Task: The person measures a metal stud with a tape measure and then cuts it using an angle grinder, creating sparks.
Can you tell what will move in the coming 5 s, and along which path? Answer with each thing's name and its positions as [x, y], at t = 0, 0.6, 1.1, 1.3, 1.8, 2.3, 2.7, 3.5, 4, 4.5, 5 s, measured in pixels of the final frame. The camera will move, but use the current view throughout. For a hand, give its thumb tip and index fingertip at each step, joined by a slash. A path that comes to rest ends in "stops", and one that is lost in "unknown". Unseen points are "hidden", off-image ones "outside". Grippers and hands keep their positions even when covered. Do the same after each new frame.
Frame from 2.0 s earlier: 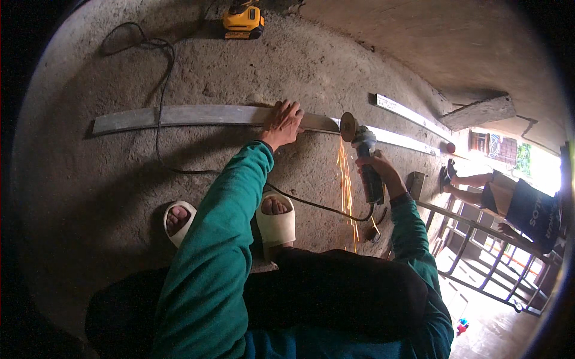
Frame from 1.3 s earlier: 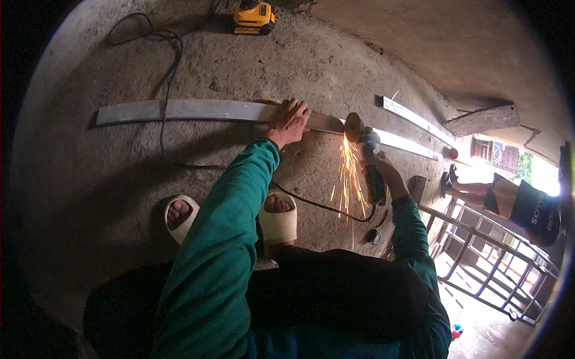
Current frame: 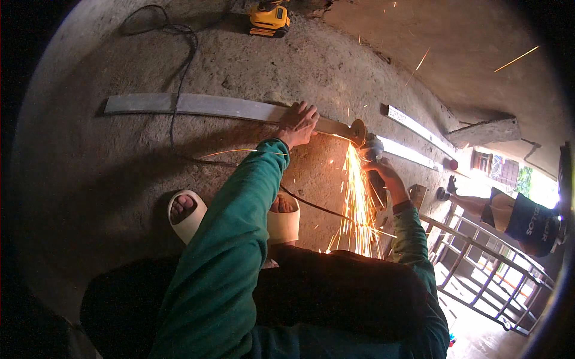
angle grinder: [374, 165] [378, 172] [378, 173] [377, 171] [380, 172] [377, 171] [377, 172] [378, 172] [376, 171] [374, 170] [375, 177]
right hand: [374, 169]/[369, 167] [372, 177]/[377, 174] [374, 177]/[377, 174] [373, 175]/[376, 172] [373, 175]/[375, 178] [372, 173]/[373, 177] [371, 174]/[372, 179] [371, 177]/[371, 180] [368, 177]/[370, 179] [368, 175]/[369, 178] [372, 182]/[372, 182]

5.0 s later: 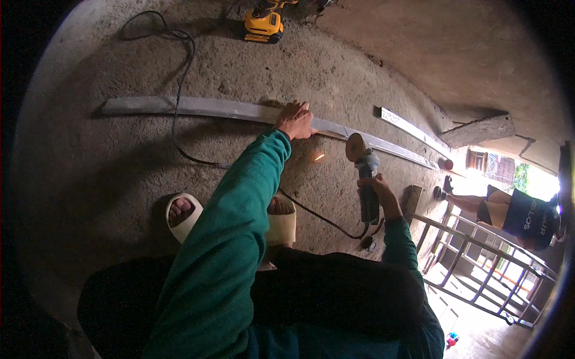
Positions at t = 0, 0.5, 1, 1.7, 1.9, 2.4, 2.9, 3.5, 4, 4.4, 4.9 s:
angle grinder: [367, 176] [371, 172] [371, 174] [366, 174] [366, 174] [367, 170] [367, 167] stops
long metal stud: [317, 126] [319, 132] [326, 137] [326, 131] [325, 130] [322, 131] stops
left hand: [312, 134]/[307, 117] [298, 137]/[306, 121] [302, 139]/[308, 130] [306, 128]/[306, 124] [308, 129]/[306, 124] stops
right hand: [364, 181]/[364, 181] [369, 176]/[367, 177] [365, 177]/[368, 178] [359, 179]/[362, 181] [359, 178]/[361, 181] [359, 174]/[361, 178] [362, 171]/[365, 173] [363, 168]/[365, 171] [365, 175]/[366, 169] [362, 169]/[364, 172] [359, 171]/[361, 174]

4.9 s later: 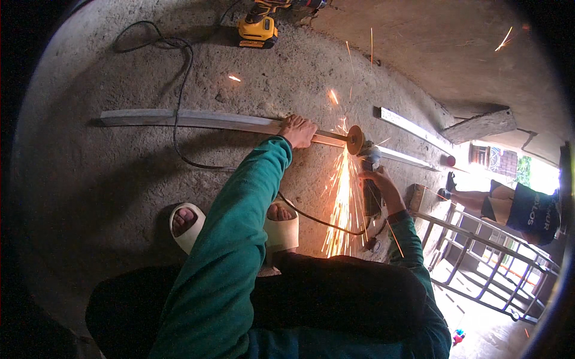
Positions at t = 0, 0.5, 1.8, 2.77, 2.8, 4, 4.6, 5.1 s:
angle grinder: [369, 168] [366, 167] [375, 170] [365, 158] [363, 153] [344, 78] [313, 70] [320, 69]
long metal stud: [320, 136] [318, 135] [333, 129] [333, 129] [333, 129] hidden [304, 136] [306, 137]
left hand: [310, 138]/[307, 132] [311, 137]/[310, 131] [338, 170]/[329, 167] [349, 197]/[340, 182] [347, 191]/[339, 176] [304, 84]/[304, 69] [307, 88]/[311, 65] [212, 123]/[225, 83]
right hand: [362, 174]/[364, 177] [363, 174]/[366, 175] [373, 173]/[370, 173] [351, 152]/[350, 153] [347, 148]/[345, 149] [309, 81]/[305, 84] [364, 161]/[366, 142] [362, 152]/[365, 138]

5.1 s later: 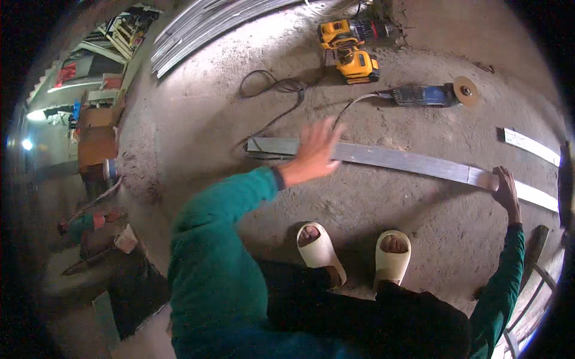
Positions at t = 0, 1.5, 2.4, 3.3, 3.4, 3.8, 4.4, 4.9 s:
long metal stud: [440, 169] [432, 211] [497, 90] outside outside [204, 98] [165, 208] [105, 157]
left hand: [339, 160]/[343, 126] [317, 217]/[324, 193] [324, 184]/[321, 131] [184, 170]/[183, 146] [198, 172]/[194, 148] [175, 215]/[178, 196] [127, 176]/[130, 159] [130, 180]/[134, 167]
right hand: [494, 187]/[496, 171] [468, 223]/[472, 204] [536, 176]/[543, 149] [503, 208]/[510, 145] [503, 200]/[507, 153] [417, 214]/[433, 189] [297, 293]/[300, 259] [262, 336]/[273, 311]

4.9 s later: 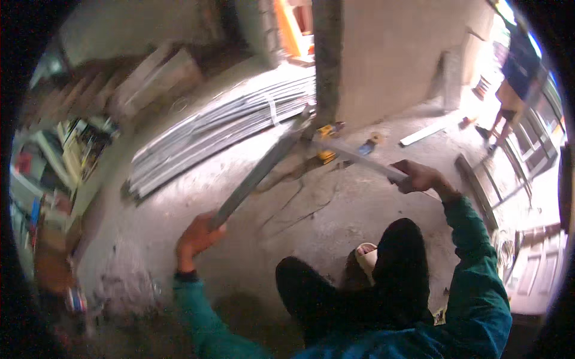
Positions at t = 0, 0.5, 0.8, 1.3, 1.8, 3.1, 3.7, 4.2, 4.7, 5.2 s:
long metal stud: [314, 141] [299, 163] [297, 162] [291, 160] [309, 211] [311, 223] [310, 234] [308, 219] [292, 187] [245, 208]
left hand: [223, 231]/[222, 222] [213, 238]/[215, 227] [212, 247]/[214, 232] [220, 253]/[213, 241] [196, 240]/[192, 225] [226, 291]/[226, 285] [215, 279]/[212, 268] [223, 279]/[215, 269] [235, 285]/[221, 271] [192, 305]/[176, 290]
right hand: [399, 191]/[391, 180] [397, 196]/[396, 187] [395, 205]/[390, 195] [390, 201]/[381, 187] [404, 201]/[397, 191] [398, 220]/[394, 210] [394, 224]/[384, 211] [390, 226]/[379, 209] [375, 232]/[370, 213] [352, 233]/[334, 210]

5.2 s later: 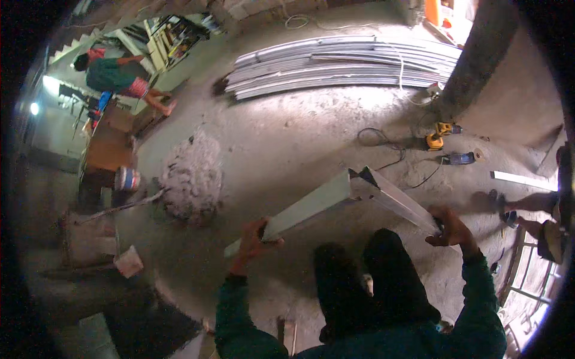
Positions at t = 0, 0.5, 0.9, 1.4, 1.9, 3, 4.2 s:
long metal stud: [367, 180] [255, 192] [182, 215] [123, 223] [72, 142] [37, 134] [151, 218]
left hand: [280, 239]/[270, 221] [189, 295]/[181, 274] [143, 259]/[134, 244] [93, 271]/[102, 263] [83, 233]/[87, 223] [39, 175]/[61, 144] [157, 245]/[158, 236]
right hand: [426, 244]/[426, 217] [364, 293]/[365, 266] [270, 332]/[272, 307] [194, 351]/[201, 329] [106, 297]/[120, 277] [38, 198]/[60, 148] outside

